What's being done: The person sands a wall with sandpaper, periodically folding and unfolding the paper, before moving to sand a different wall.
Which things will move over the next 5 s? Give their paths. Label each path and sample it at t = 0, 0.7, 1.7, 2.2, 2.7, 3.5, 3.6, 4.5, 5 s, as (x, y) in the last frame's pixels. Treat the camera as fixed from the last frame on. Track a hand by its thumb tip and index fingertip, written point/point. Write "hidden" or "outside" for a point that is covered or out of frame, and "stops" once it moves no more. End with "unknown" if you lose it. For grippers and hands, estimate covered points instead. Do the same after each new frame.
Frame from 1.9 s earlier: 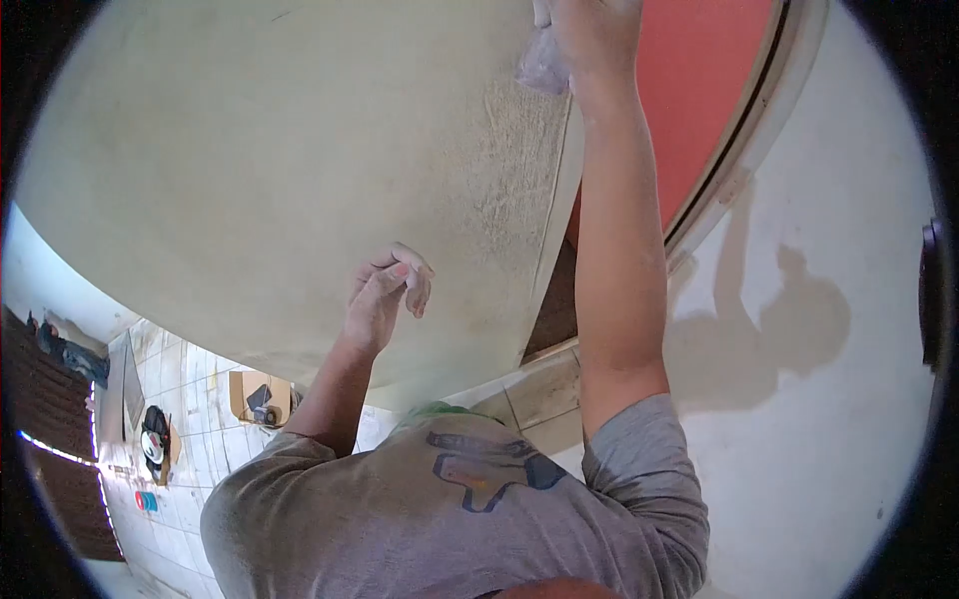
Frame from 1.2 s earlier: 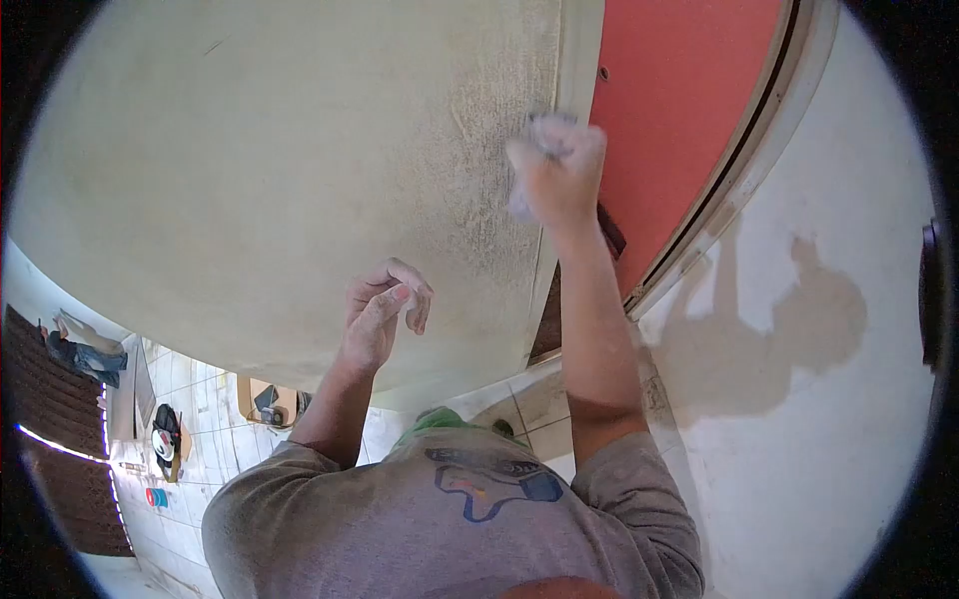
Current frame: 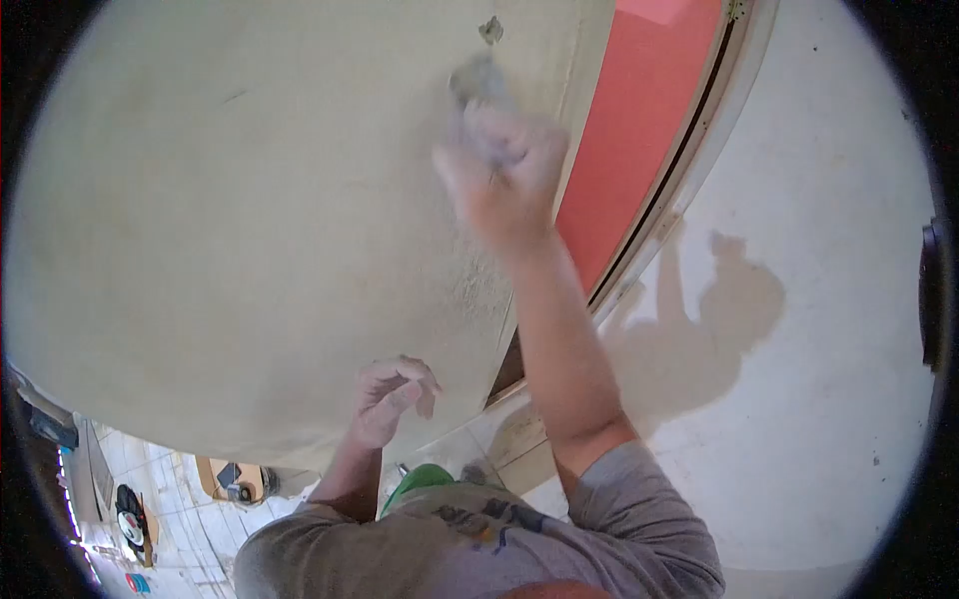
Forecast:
sandpaper sheet: (482, 120) (475, 173) (529, 339) (515, 226) (532, 411) (568, 466) (581, 449) (511, 291) (498, 266)
left hand: (415, 386)/(427, 392) (313, 417)/(373, 441) (437, 363)/(443, 373) (482, 399)/(487, 405) (500, 477)/(492, 449) (557, 465)/(558, 449) (567, 453)/(566, 437) (514, 295)/(500, 282) (504, 272)/(482, 250)
right hand: (454, 144)/(495, 166) (502, 117)/(519, 151) (540, 321)/(539, 322) (506, 239)/(531, 240) (536, 414)/(533, 404) (574, 459)/(566, 447) (595, 449)/(585, 436) (623, 368)/(613, 368) (604, 340)/(598, 340)

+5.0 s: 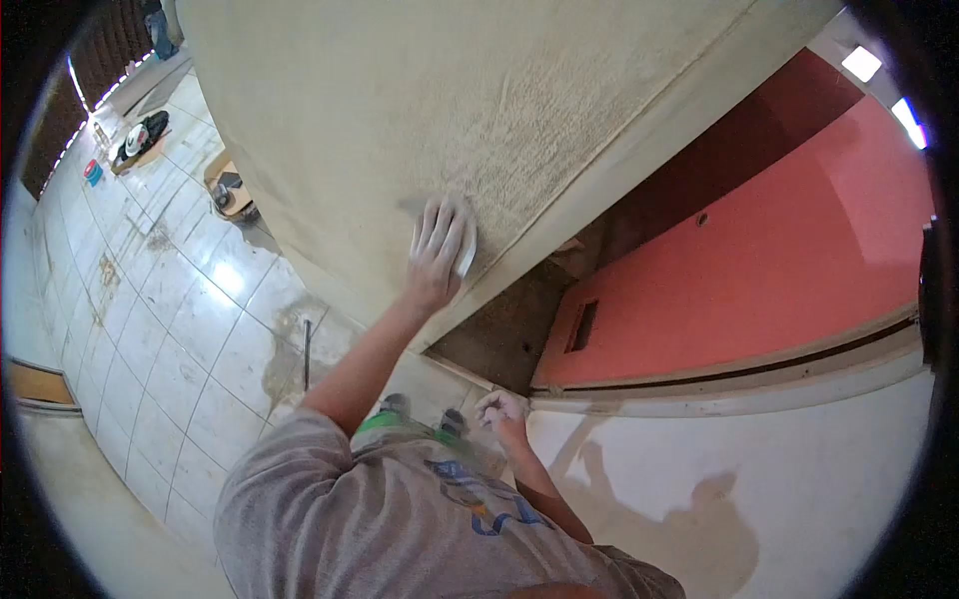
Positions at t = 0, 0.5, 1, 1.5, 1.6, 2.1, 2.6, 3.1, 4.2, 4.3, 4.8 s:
sandpaper sheet: (457, 240) (597, 3) (438, 277) (633, 75) (574, 97) (465, 238) (522, 93) (425, 244) (386, 201) (374, 110) (411, 217)
left hand: (459, 251)/(456, 211) (610, 104)/(655, 9) (444, 290)/(446, 263) (595, 116)/(644, 39) (542, 152)/(588, 88) (459, 265)/(480, 233) (525, 153)/(556, 94) (437, 270)/(437, 238) (398, 231)/(403, 194) (383, 151)/(393, 103) (421, 252)/(425, 216)
right hand: (487, 413)/(481, 407) (470, 368)/(460, 372) (539, 387)/(537, 381) (541, 353)/(559, 328) (526, 355)/(553, 327) (470, 381)/(507, 342) (502, 374)/(531, 339) (508, 425)/(525, 390) (464, 363)/(460, 350) (469, 362)/(465, 350) (472, 361)/(468, 353)

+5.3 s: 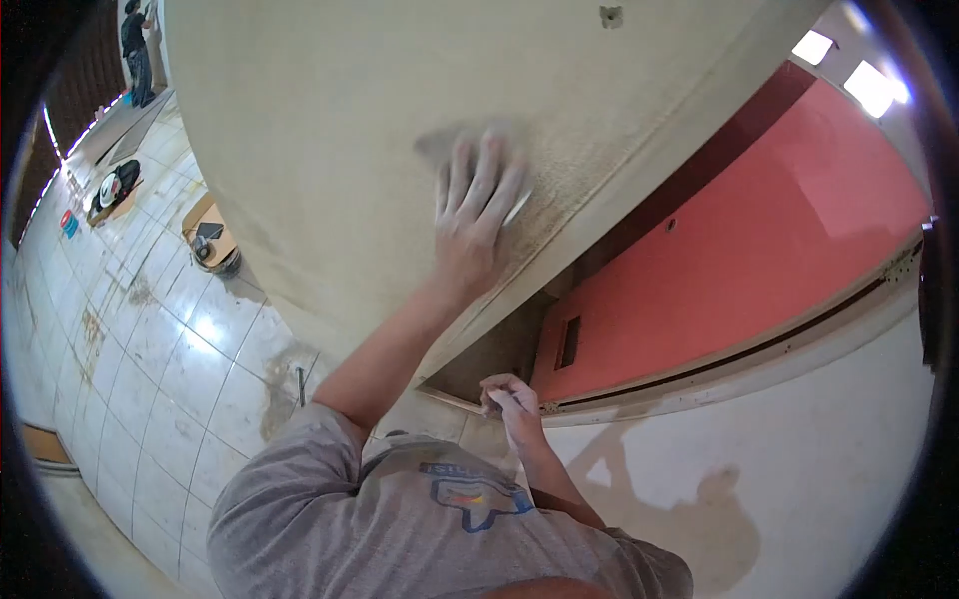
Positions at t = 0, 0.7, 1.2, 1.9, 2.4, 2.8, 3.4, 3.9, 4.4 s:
sandpaper sheet: (479, 165) (499, 277) (579, 170) (510, 244) (446, 341) (320, 426) outside outside outside
left hand: (506, 206)/(515, 156) (511, 304)/(530, 274) (589, 216)/(615, 172) (526, 276)/(539, 233) (438, 363)/(451, 347) (331, 438)/(327, 433) outside outside outside
right hand: (492, 388)/(484, 385) (504, 389)/(502, 379) (568, 388)/(581, 376) (553, 410)/(573, 398) (557, 429)/(575, 420) (529, 502)/(543, 493) outside outside outside

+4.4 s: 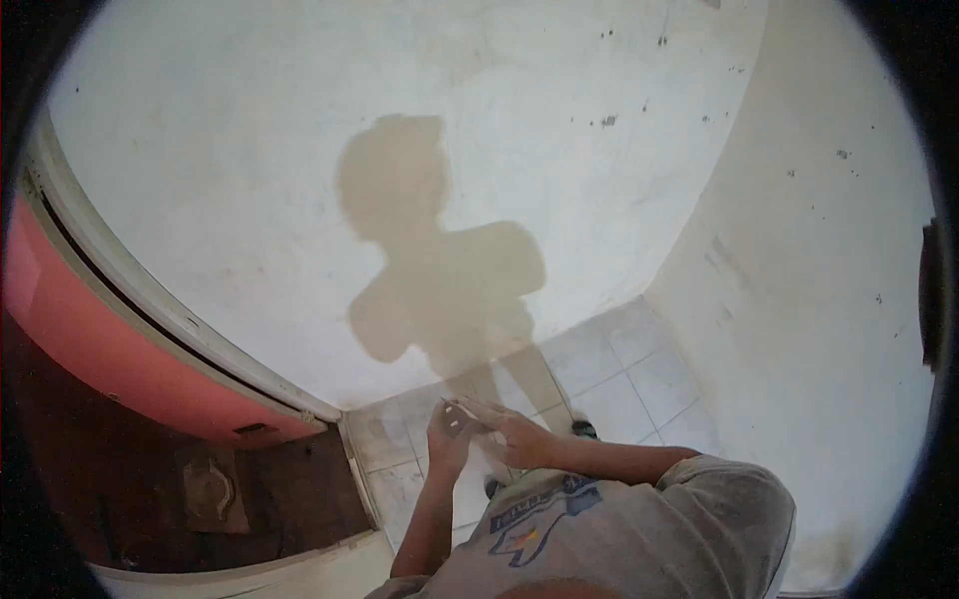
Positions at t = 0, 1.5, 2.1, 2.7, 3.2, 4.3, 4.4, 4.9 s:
sandpaper sheet: (463, 418) (491, 75) (463, 78) (483, 78) (457, 87) (387, 215) (385, 225) (246, 186)
left hand: (471, 422)/(462, 405) (330, 199)/(372, 213) (353, 189)/(351, 197) (323, 194)/(327, 203) (382, 167)/(381, 167) (375, 219)/(387, 217) (373, 230)/(378, 226) (259, 190)/(230, 174)
right hand: (478, 437)/(460, 401) (481, 91)/(492, 64) (451, 99)/(458, 72) (468, 90)/(483, 70) (446, 119)/(429, 93) (393, 214)/(384, 217) (388, 223)/(383, 230) (351, 236)/(349, 239)

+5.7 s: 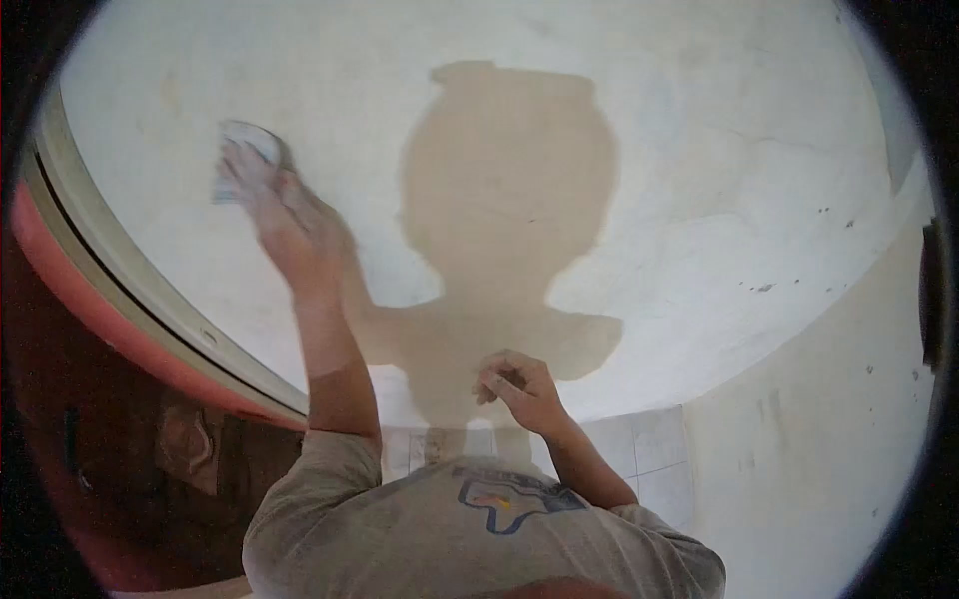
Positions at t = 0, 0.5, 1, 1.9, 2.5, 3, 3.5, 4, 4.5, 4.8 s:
sandpaper sheet: (247, 157) (481, 256) (474, 256) (647, 355) (653, 404) (641, 411) (697, 422) (622, 460) (602, 313) (706, 203)
left hand: (289, 173)/(243, 144) (509, 279)/(481, 240) (505, 280)/(495, 242) (644, 392)/(652, 366) (650, 398)/(639, 384) (644, 424)/(634, 411) (686, 435)/(687, 419) (604, 480)/(602, 448) (490, 361)/(537, 351) (500, 355)/(537, 358)
right hand: (486, 374)/(480, 375) (609, 378)/(602, 377) (579, 403)/(571, 403) (635, 386)/(638, 364) (658, 419)/(658, 407) (647, 425)/(661, 387) (690, 469)/(714, 404) (640, 491)/(633, 452) (592, 367)/(613, 293) (679, 229)/(731, 190)

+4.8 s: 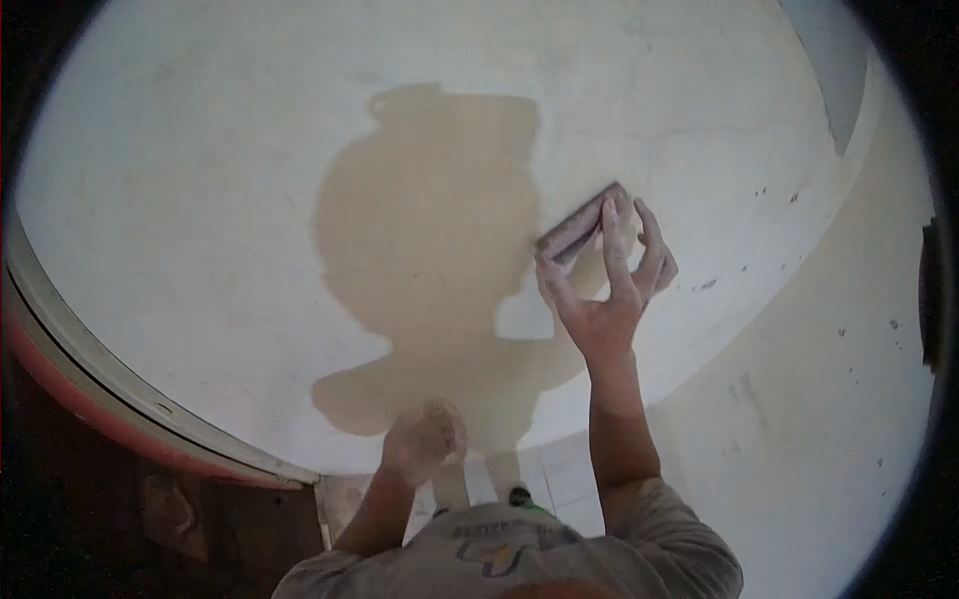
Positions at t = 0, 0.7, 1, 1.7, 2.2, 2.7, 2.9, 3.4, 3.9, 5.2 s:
sandpaper sheet: (583, 226) (668, 228) (557, 373) (602, 383) (639, 375) (699, 281) (584, 258) (504, 260) (641, 255) (603, 215)
left hand: (406, 406)/(444, 405) (421, 401)/(452, 399) (532, 412)/(515, 348) (567, 394)/(562, 376) (621, 390)/(619, 371) (536, 397)/(521, 368) (505, 400)/(503, 384) (434, 398)/(443, 391) (448, 415)/(465, 412) (505, 365)/(518, 379)
right hand: (558, 259)/(608, 205) (660, 241)/(680, 225) (568, 386)/(565, 375) (618, 393)/(635, 388) (646, 395)/(634, 370) (690, 275)/(705, 246) (577, 279)/(574, 247) (505, 296)/(486, 243) (607, 271)/(638, 241) (603, 258)/(589, 214)

